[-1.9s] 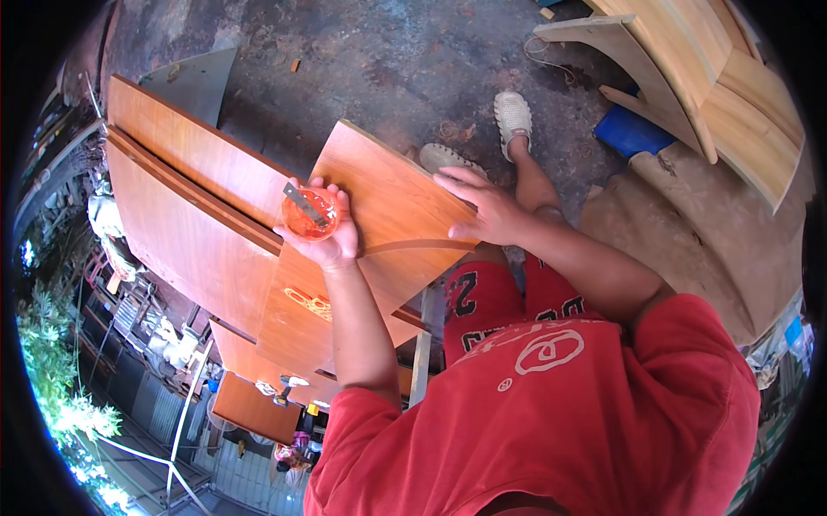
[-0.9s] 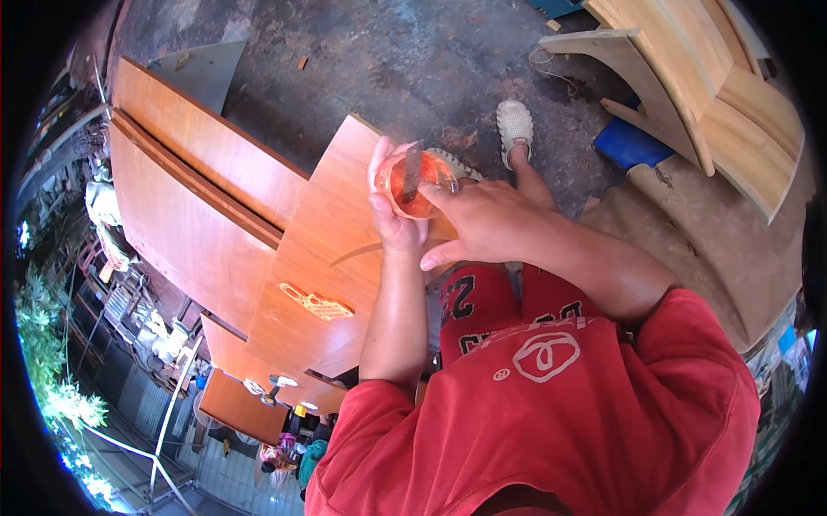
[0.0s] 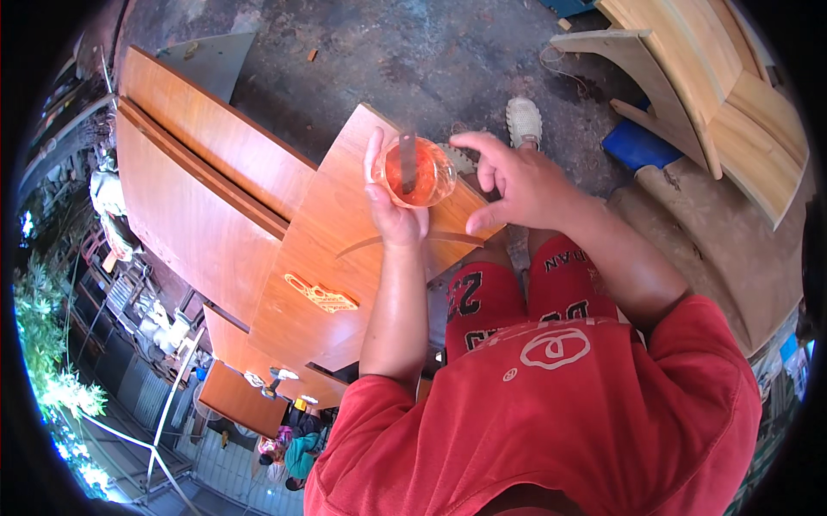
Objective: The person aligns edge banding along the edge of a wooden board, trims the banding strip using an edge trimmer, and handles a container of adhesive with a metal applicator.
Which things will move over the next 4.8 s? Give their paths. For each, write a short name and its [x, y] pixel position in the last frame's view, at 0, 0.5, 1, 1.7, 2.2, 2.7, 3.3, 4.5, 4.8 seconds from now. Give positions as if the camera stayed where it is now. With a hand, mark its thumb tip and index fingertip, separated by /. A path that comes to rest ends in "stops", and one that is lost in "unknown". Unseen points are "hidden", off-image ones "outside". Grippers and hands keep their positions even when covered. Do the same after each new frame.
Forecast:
orange adhesive cup with metal applicator: [415, 172] [367, 191] [355, 191] [352, 192] hidden hidden [355, 191] stops
left hand: [358, 187]/[373, 131] [312, 199]/[345, 148] [305, 200]/[338, 151] [307, 200]/[336, 152] unknown
right hand: [471, 230]/[461, 141] [499, 180]/[466, 155] [459, 180]/[441, 159] [467, 214]/[463, 170] [454, 221]/[447, 164] [455, 220]/[447, 160] [444, 215]/[439, 155] [487, 248]/[484, 194] [483, 241]/[481, 191]

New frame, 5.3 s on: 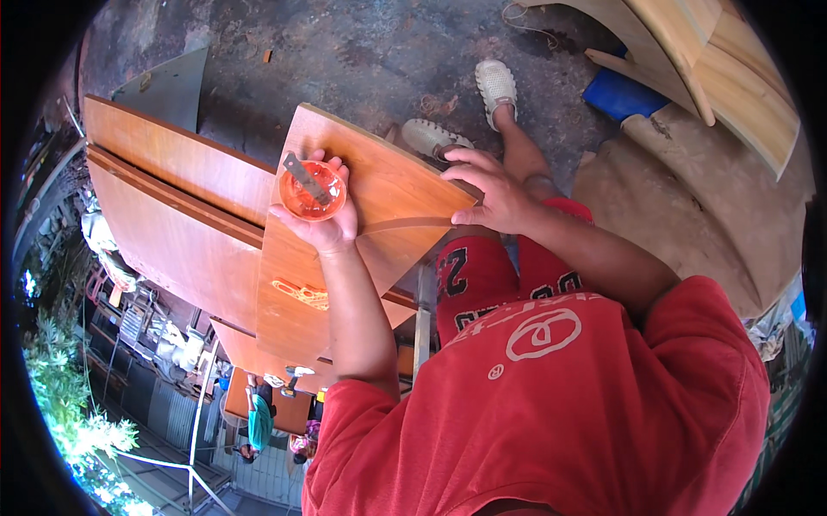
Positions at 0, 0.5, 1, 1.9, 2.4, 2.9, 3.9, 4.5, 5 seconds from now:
orange adhesive cup with metal applicator: [313, 192] [313, 191] [362, 180] [359, 179] [340, 193] [361, 196] [356, 195] stops
right hand: [451, 219]/[448, 173] [457, 234]/[454, 189] [407, 242]/[381, 170] [430, 231]/[389, 154] [484, 203]/[463, 157] [472, 220]/[453, 177] [464, 229]/[451, 166] [487, 249]/[474, 188] [451, 226]/[442, 165]

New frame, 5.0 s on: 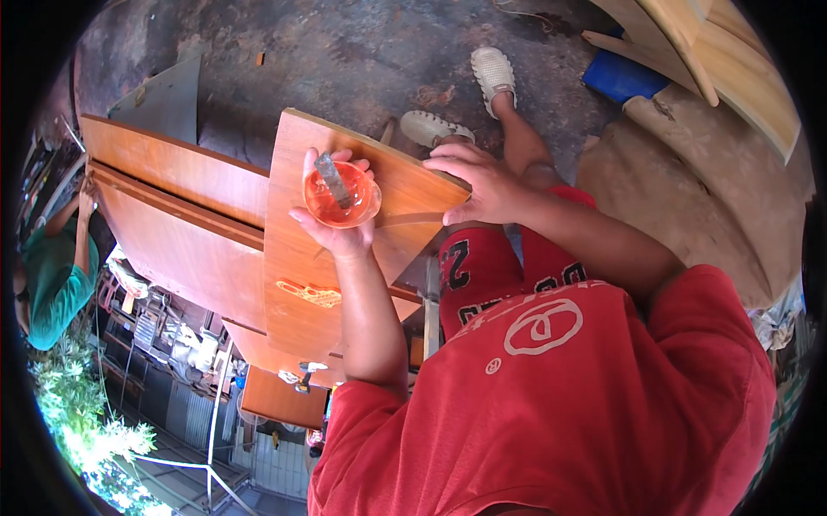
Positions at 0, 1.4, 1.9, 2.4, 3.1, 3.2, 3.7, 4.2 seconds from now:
orange adhesive cup with metal applicator: [341, 195] [327, 207] [348, 218] [347, 367] [373, 409] [373, 431] [341, 403] [338, 310]
left hand: [283, 214]/[312, 150] [276, 228]/[298, 163] [283, 243]/[308, 168] [307, 348]/[305, 257] [344, 371]/[317, 322] [339, 386]/[309, 343] [321, 364]/[309, 354] [326, 308]/[323, 293]
right hand: [444, 221]/[432, 160] [456, 237]/[466, 176] [459, 317]/[419, 235] [442, 378]/[382, 293] [457, 484]/[353, 487] [453, 475]/[353, 484] [374, 429]/[319, 431] [350, 439]/[307, 419]

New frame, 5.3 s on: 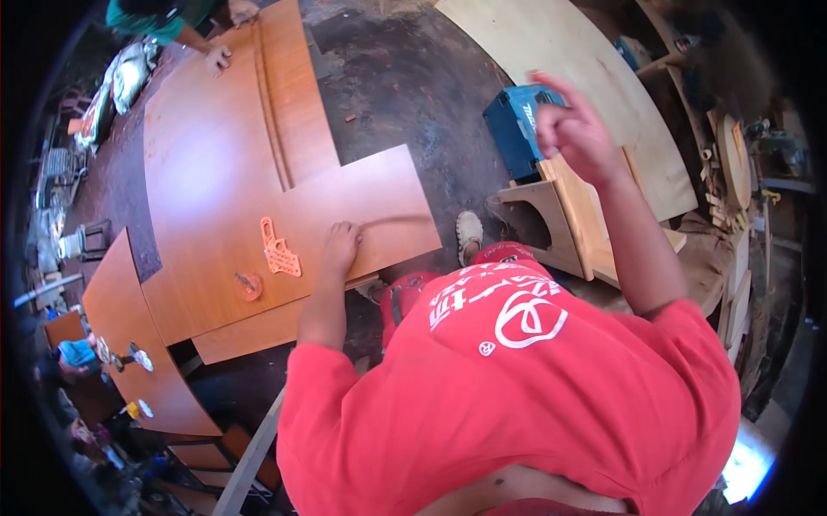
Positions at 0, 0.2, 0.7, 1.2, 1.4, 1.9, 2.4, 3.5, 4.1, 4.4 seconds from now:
brown edge banding strip: [386, 219] [389, 217] [372, 207] [401, 211] [440, 188] [471, 176] [474, 176] [470, 146] [473, 140] [476, 134]
left hand: [359, 236]/[358, 228] [365, 249]/[366, 237] [377, 252]/[370, 239] [403, 253]/[398, 236] [431, 235]/[429, 214] [451, 230]/[454, 203] [448, 234]/[451, 204] [453, 218]/[455, 190] [460, 212]/[462, 180] [465, 209]/[467, 172]
right hand: [553, 123]/[526, 78] [519, 124]/[513, 99] [524, 89]/[509, 92] [536, 73]/[504, 81] [558, 64]/[505, 71] [554, 72]/[507, 63] [546, 62]/[511, 56] [565, 150]/[492, 111] [505, 207]/[476, 120] [515, 229]/[475, 144]

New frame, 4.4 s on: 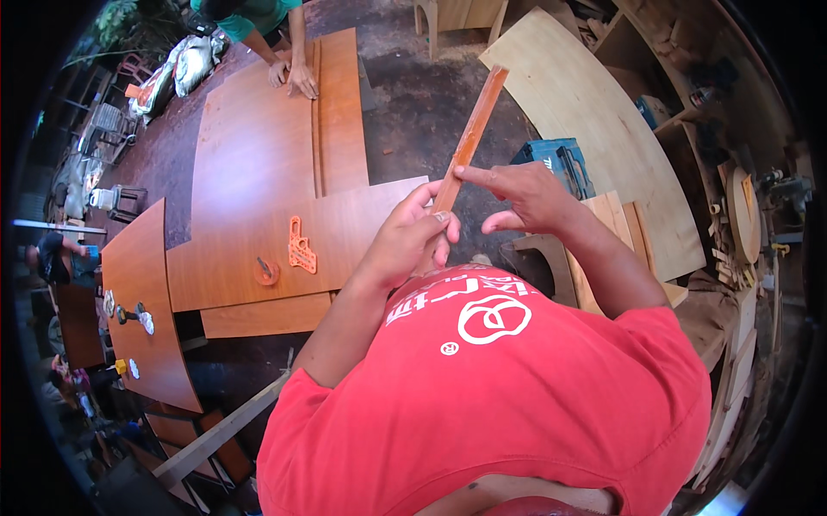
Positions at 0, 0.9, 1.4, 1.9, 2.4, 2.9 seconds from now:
brown edge banding strip: [463, 155] [466, 132] [463, 123] [453, 124] [443, 120] [459, 108]
left hand: [447, 210]/[456, 185] [447, 201]/[453, 165] [442, 196]/[448, 160] [416, 187]/[419, 141] [412, 178]/[412, 139] [427, 182]/[442, 150]
right hand: [486, 231]/[462, 163] [563, 210]/[466, 137] [515, 248]/[452, 156] [577, 181]/[453, 100] [550, 195]/[421, 137] [504, 230]/[455, 114]

